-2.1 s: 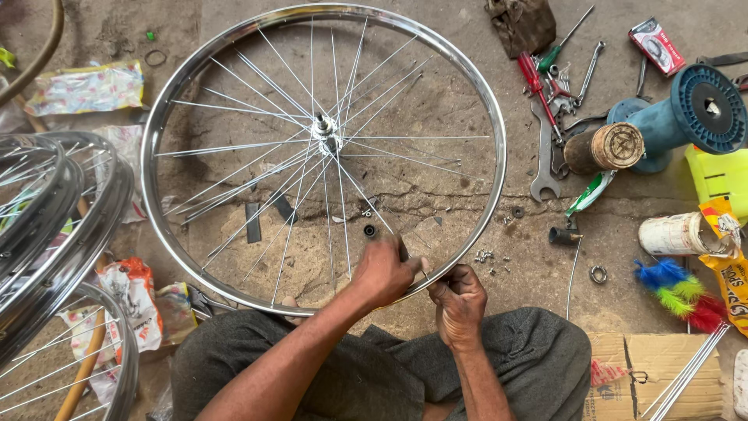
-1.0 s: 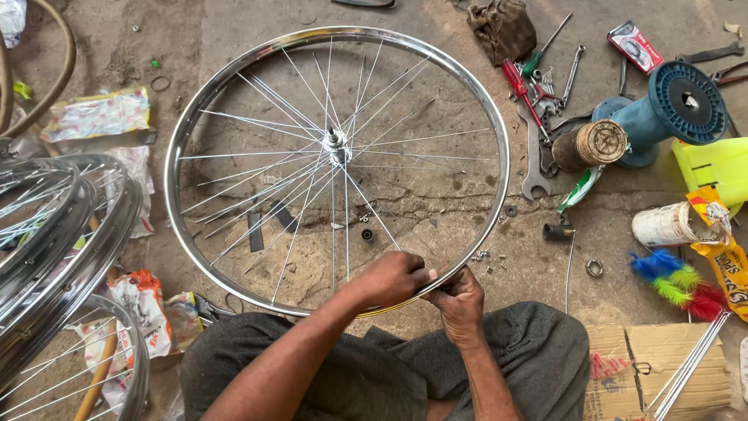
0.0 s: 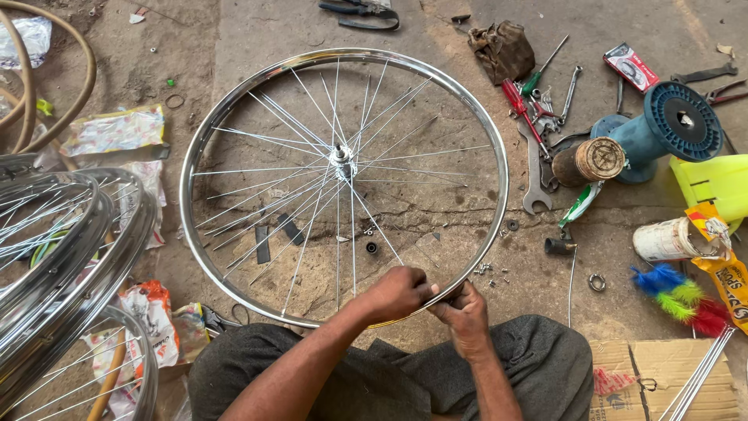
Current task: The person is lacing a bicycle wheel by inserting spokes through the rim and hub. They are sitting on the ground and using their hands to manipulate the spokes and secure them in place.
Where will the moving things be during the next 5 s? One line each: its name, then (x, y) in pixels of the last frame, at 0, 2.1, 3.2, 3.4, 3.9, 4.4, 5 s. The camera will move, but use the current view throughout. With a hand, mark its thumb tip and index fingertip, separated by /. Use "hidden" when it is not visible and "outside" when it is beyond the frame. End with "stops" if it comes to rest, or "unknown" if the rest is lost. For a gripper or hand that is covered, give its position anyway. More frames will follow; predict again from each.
partly laced chrome bicycle wheel: (344, 178) (364, 193) (341, 176) (339, 177) (342, 177) (341, 173) (343, 181)
left hand: (435, 290)/(420, 304) (433, 312)/(428, 308) (424, 283)/(415, 285) (427, 285)/(418, 289) (432, 286)/(423, 293) (400, 239)/(402, 248) (427, 291)/(411, 305)
right hand: (431, 300)/(437, 291) (348, 98)/(353, 96) (447, 288)/(437, 301) (449, 289)/(435, 295) (445, 295)/(433, 290) (455, 285)/(432, 295) (449, 297)/(431, 302)

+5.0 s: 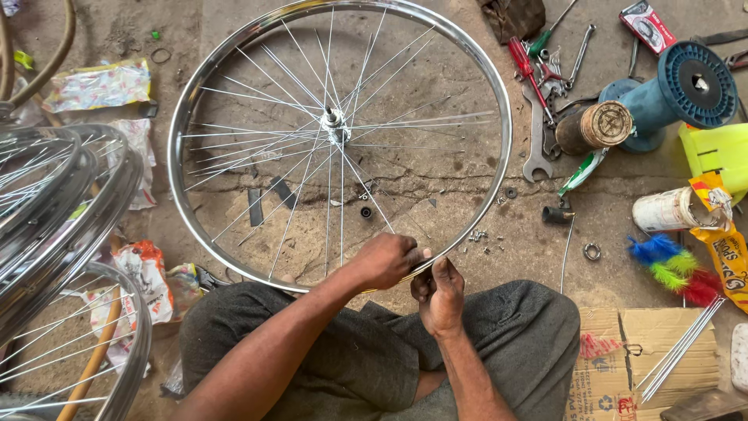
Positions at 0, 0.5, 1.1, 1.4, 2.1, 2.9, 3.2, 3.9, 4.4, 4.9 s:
left hand: (422, 256)/(406, 270) (372, 263)/(373, 266) (391, 204)/(378, 212) (378, 150)/(371, 146) (368, 156)/(381, 162) (378, 212)/(379, 204) (358, 188)/(361, 192) (373, 179)/(383, 198) (376, 184)/(387, 198) (377, 188)/(387, 201)
right hand: (443, 262)/(425, 267) (485, 244)/(480, 240) (461, 234)/(459, 235) (461, 236)/(457, 236) (464, 243)/(461, 242) (466, 230)/(465, 227) (450, 238)/(448, 236) (440, 66)/(445, 62) (446, 57)/(449, 40) (445, 69)/(446, 47)

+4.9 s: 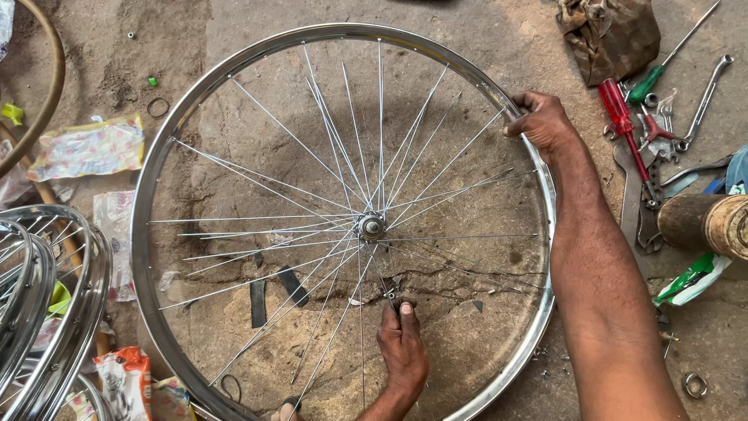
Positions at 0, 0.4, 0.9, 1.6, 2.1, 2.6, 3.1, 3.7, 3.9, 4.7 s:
partly laced chrome bicycle wheel: (351, 229) (351, 233) (357, 235) (358, 236) (359, 237) (360, 238) (360, 240) (343, 246) (344, 255) (339, 244)
left hand: (405, 305)/(418, 317) (404, 305)/(418, 312) (406, 304)/(419, 311) (410, 309)/(424, 312) (413, 309)/(425, 312) (411, 308)/(418, 309) (406, 308)/(413, 308) (393, 311)/(400, 313) (385, 319)/(395, 322) (411, 348)/(417, 349)
right hand: (506, 132)/(509, 99) (502, 132)/(501, 109) (459, 85)/(458, 60) (461, 88)/(465, 65) (461, 92)/(464, 66) (469, 99)/(461, 74) (481, 61)/(483, 48) (566, 364)/(567, 365) (511, 401)/(494, 404) outside

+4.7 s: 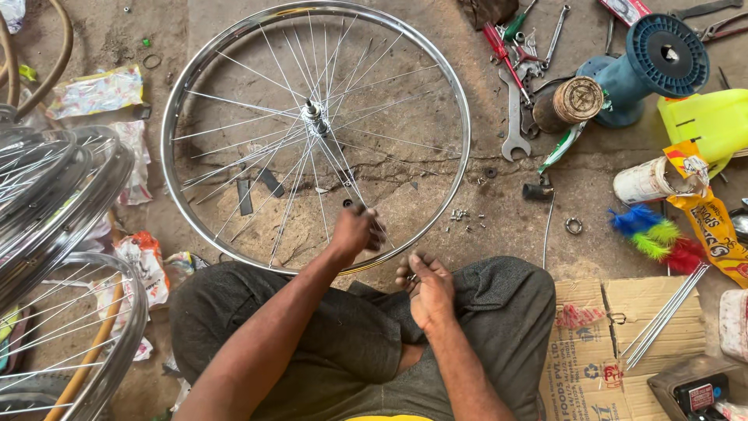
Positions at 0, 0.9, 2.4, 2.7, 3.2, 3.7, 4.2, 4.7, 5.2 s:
left hand: (372, 211)/(377, 216) (400, 225)/(396, 234) (404, 221)/(401, 229) (408, 229)/(402, 230) (417, 236)/(413, 241) (417, 235)/(407, 246) (418, 233)/(406, 244) (419, 238)/(410, 247) (400, 212)/(398, 222)
right hand: (414, 260)/(414, 256) (411, 257)/(420, 254) (416, 248)/(423, 244) (416, 250)/(424, 243) (418, 251)/(427, 243) (415, 251)/(424, 243) (414, 251)/(423, 240) (414, 251)/(423, 243) (418, 253)/(423, 247)

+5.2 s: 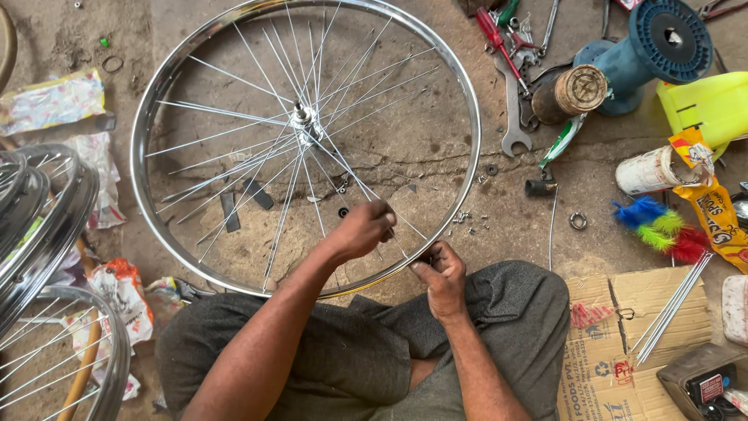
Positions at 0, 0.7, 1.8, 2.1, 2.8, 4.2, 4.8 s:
partly laced chrome bicycle wheel: (305, 138) (306, 143) (313, 139) (308, 140) (291, 141) (293, 133) (299, 122)
left hand: (393, 221)/(391, 231) (410, 247)/(400, 261) (386, 248)/(381, 252) (387, 248)/(378, 249) (387, 233)/(379, 233) (393, 222)/(389, 226) (403, 222)/(395, 228)
right hand: (415, 264)/(420, 257) (452, 252)/(448, 241) (442, 243)/(444, 240) (439, 253)/(440, 249) (406, 265)/(413, 256) (413, 256)/(423, 254) (412, 256)/(422, 252)

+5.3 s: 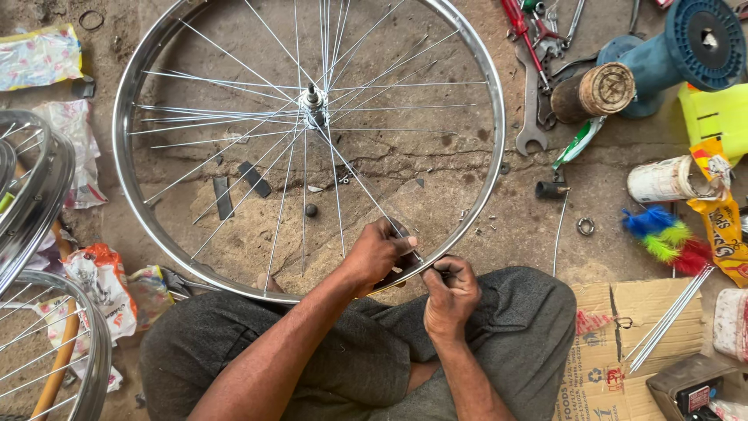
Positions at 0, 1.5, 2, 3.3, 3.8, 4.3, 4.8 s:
partly laced chrome bicycle wheel: (310, 125) (314, 138) (314, 143) (309, 135) (307, 133) stops
left hand: (413, 237)/(405, 240) (418, 269)/(412, 264) (422, 260)/(404, 275) (414, 257)/(397, 264) stops
right hand: (428, 270)/(436, 266) (417, 276)/(427, 268) (417, 279)/(423, 267) (410, 267)/(415, 266) (407, 274)/(417, 265) stops

